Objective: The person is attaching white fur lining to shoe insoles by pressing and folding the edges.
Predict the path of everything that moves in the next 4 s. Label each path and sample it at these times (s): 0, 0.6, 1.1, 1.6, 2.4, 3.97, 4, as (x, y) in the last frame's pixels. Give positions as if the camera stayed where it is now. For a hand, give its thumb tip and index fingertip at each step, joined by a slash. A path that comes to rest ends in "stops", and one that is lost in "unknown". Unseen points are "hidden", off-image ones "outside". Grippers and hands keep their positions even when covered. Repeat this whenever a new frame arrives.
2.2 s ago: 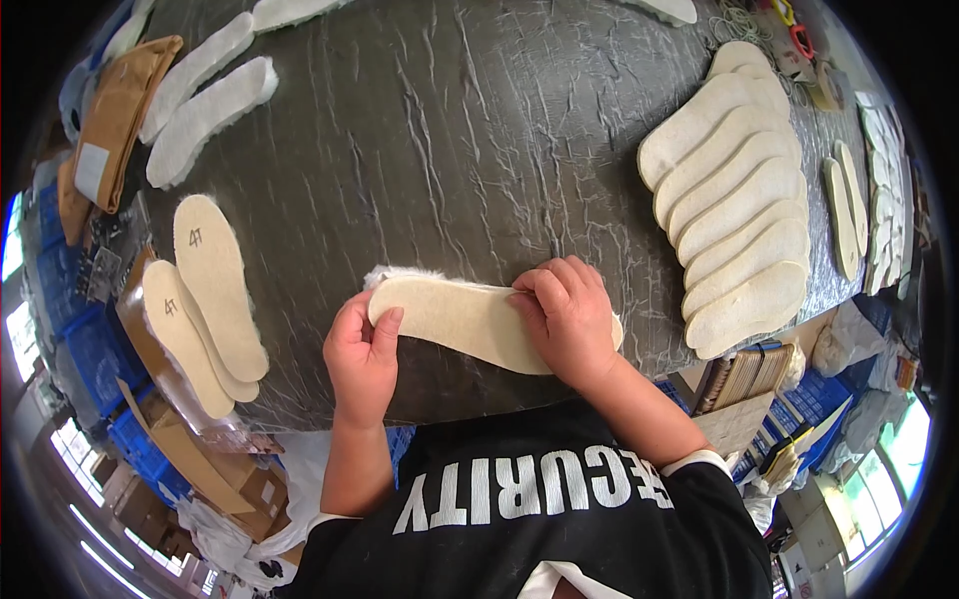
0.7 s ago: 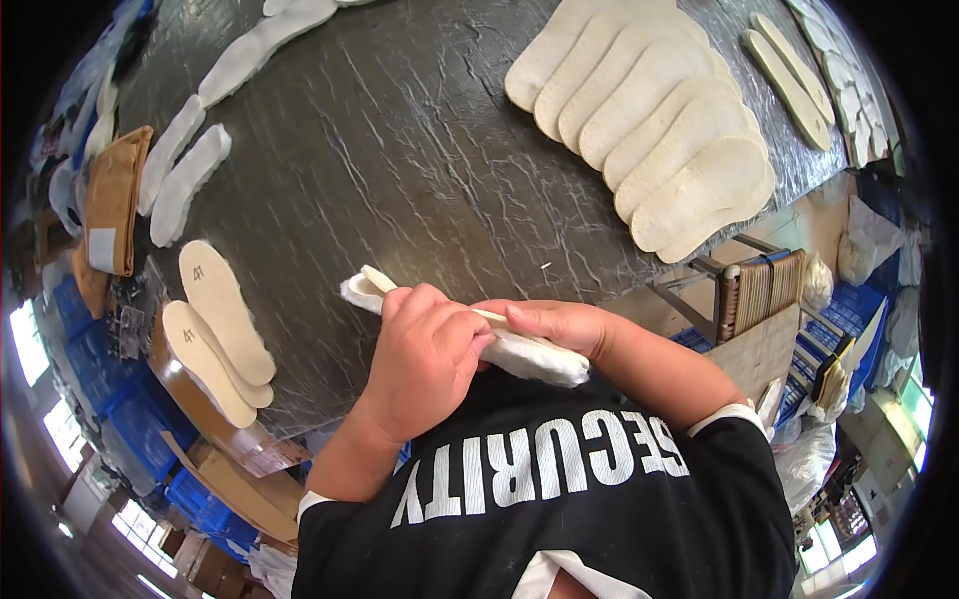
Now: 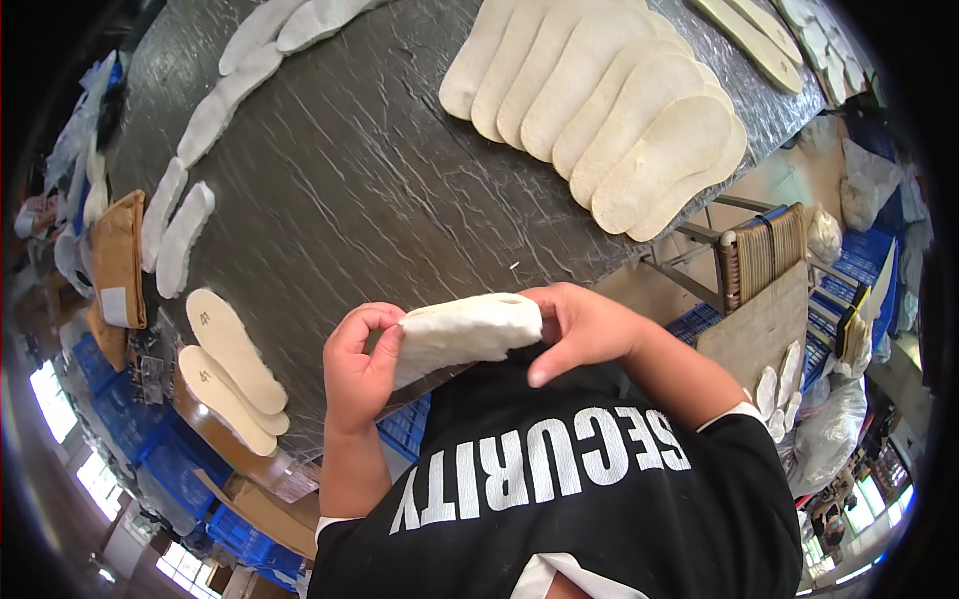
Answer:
beige insole with white fur lining: (462, 329) (501, 325) (514, 327) (526, 347) (533, 356) (526, 348) (525, 348)
left hand: (400, 329)/(396, 328) (475, 323)/(489, 314) (505, 310)/(501, 310) (509, 338)/(513, 327) (521, 326)/(523, 318) (527, 349)/(531, 323) (530, 349)/(533, 326)
right hand: (528, 374)/(476, 325) (493, 352)/(482, 320) (511, 344)/(490, 324) (525, 310)/(499, 335) (538, 349)/(526, 343) (532, 367)/(534, 345) (529, 368)/(536, 342)

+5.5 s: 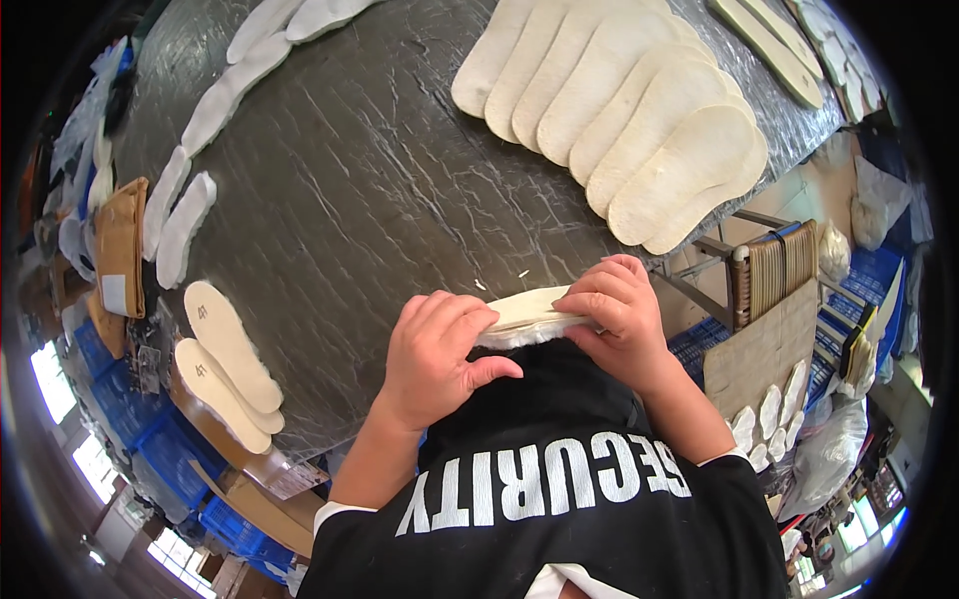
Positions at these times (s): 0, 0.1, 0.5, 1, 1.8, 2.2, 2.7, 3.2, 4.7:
beige insole with white fur lining: (524, 314) (526, 315) (529, 313) (516, 311) (496, 311) (501, 320) (497, 293) (509, 315) (493, 318)
left hand: (496, 344)/(491, 318) (518, 345)/(502, 317) (516, 338)/(511, 324) (500, 346)/(491, 325) (474, 339)/(452, 322) (470, 333)/(461, 323) (491, 337)/(488, 329) (476, 308)/(471, 302) (475, 359)/(449, 344)
right hand: (564, 334)/(563, 308) (564, 335)/(562, 311) (559, 336)/(555, 316) (551, 332)/(545, 321) (538, 327)/(537, 309) (545, 330)/(552, 312) (532, 302)/(542, 288) (543, 313)/(540, 294) (497, 298)/(481, 291)

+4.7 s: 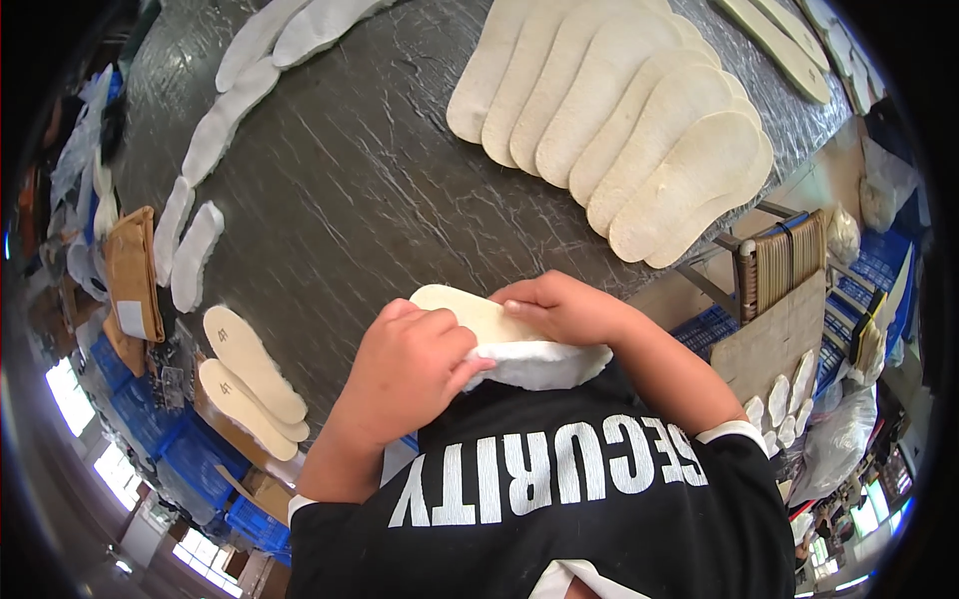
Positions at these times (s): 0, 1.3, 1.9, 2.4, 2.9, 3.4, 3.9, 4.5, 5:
beige insole with white fur lining: (502, 335) (479, 347) (488, 362) (492, 364) (486, 363) (495, 361) (490, 354) (490, 369) (453, 319)
left hand: (486, 377)/(461, 365) (448, 337)/(432, 324) (469, 365)/(447, 353) (477, 371)/(467, 358) (459, 367)/(452, 355) (465, 358)/(464, 348) (450, 356)/(437, 323) (457, 353)/(444, 345) (403, 335)/(385, 284)
right hand: (505, 314)/(491, 305) (513, 369)/(510, 354) (514, 381)/(523, 354) (511, 379)/(515, 354) (525, 379)/(510, 351) (521, 379)/(508, 354) (524, 366)/(518, 348) (528, 378)/(511, 357) (485, 369)/(473, 312)

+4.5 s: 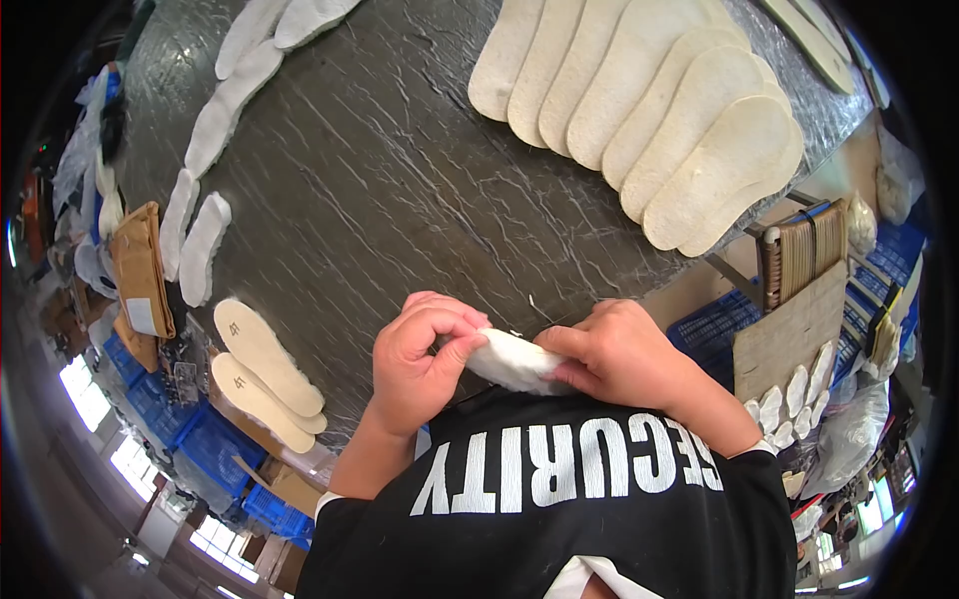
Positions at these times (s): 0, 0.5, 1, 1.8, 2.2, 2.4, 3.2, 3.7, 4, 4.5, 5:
beige insole with white fur lining: (517, 362) (480, 311) (474, 324) (489, 298) (491, 311) (495, 316) (502, 323) (490, 317) (499, 317) (507, 341) (497, 343)
left hand: (483, 346)/(469, 338) (426, 328)/(406, 274) (369, 324)/(369, 281) (447, 270)/(454, 240) (443, 260)/(387, 220) (466, 275)/(443, 241) (542, 474)/(532, 465) (404, 308)/(392, 281) (446, 352)/(445, 314) (467, 341)/(466, 325) (471, 332)/(462, 319)
right hand: (556, 371)/(539, 349) (512, 362)/(501, 303) (506, 334)/(500, 292) (495, 255)/(488, 263) (471, 249)/(467, 259) (457, 234)/(457, 249) (421, 183)/(431, 198) (548, 322)/(554, 272) (561, 338)/(562, 297) (544, 364)/(545, 356) (534, 366)/(529, 353)

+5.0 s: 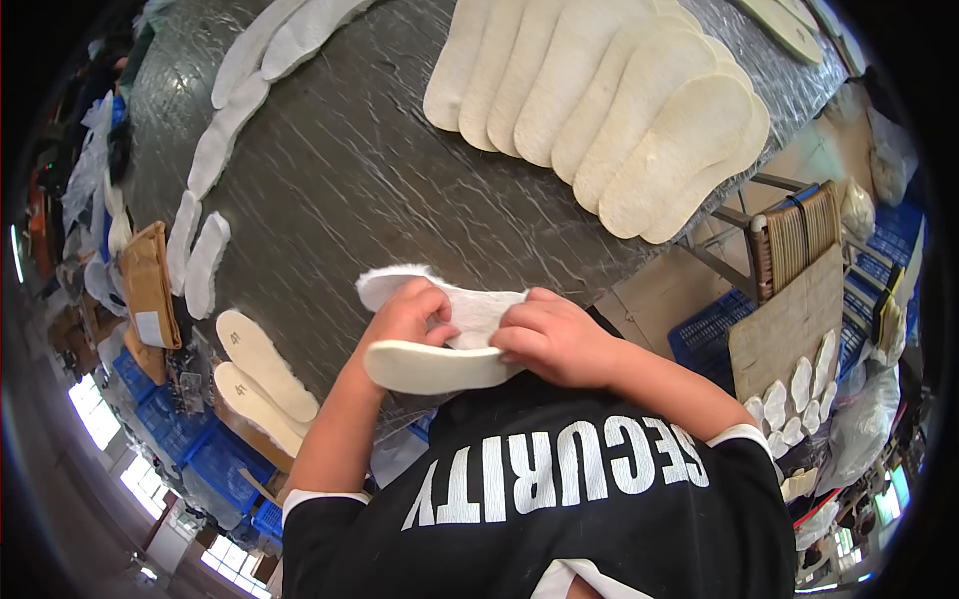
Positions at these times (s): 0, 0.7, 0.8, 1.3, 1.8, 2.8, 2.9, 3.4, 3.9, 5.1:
beige insole with white fur lining: (472, 341) (456, 320) (458, 317) (465, 318) (464, 309) (472, 319) (471, 323) (469, 310) (478, 346) (444, 335)
left hand: (450, 333)/(440, 321) (427, 352)/(418, 323) (421, 347)/(412, 319) (438, 336)/(428, 307) (434, 322)/(418, 283) (453, 326)/(452, 301) (455, 328)/(454, 303) (453, 318)/(439, 288) (439, 362)/(448, 349) (391, 337)/(420, 310)
right hand: (508, 362)/(500, 348) (502, 335)/(492, 278) (527, 338)/(537, 271) (541, 342)/(538, 283) (519, 359)/(503, 306) (516, 295)/(495, 309) (513, 295)/(494, 307) (516, 297)/(488, 309) (501, 379)/(483, 304) (502, 358)/(511, 338)

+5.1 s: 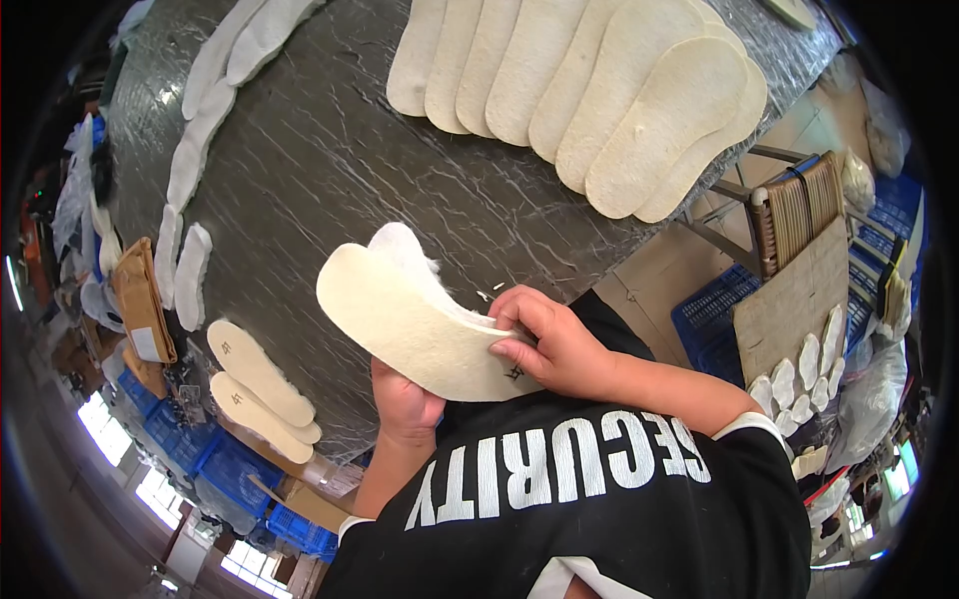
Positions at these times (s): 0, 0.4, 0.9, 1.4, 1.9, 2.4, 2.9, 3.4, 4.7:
beige insole with white fur lining: (432, 332) (430, 341) (433, 346) (422, 349) (413, 352) (411, 362) (417, 354) (418, 341) (514, 234)
left hand: (378, 337)/(406, 307) (386, 347)/(408, 317) (400, 354)/(416, 322) (374, 364)/(393, 323) (362, 369)/(376, 325) (356, 390)/(369, 335) (358, 375)/(362, 321) (348, 365)/(357, 302) (458, 282)/(483, 258)
right hand: (493, 353)/(501, 332) (492, 354)/(495, 309) (493, 351)/(487, 313) (494, 354)/(489, 335) (491, 356)/(490, 332) (454, 383)/(460, 338) (458, 367)/(464, 339) (460, 358)/(471, 334) (543, 178)/(500, 177)

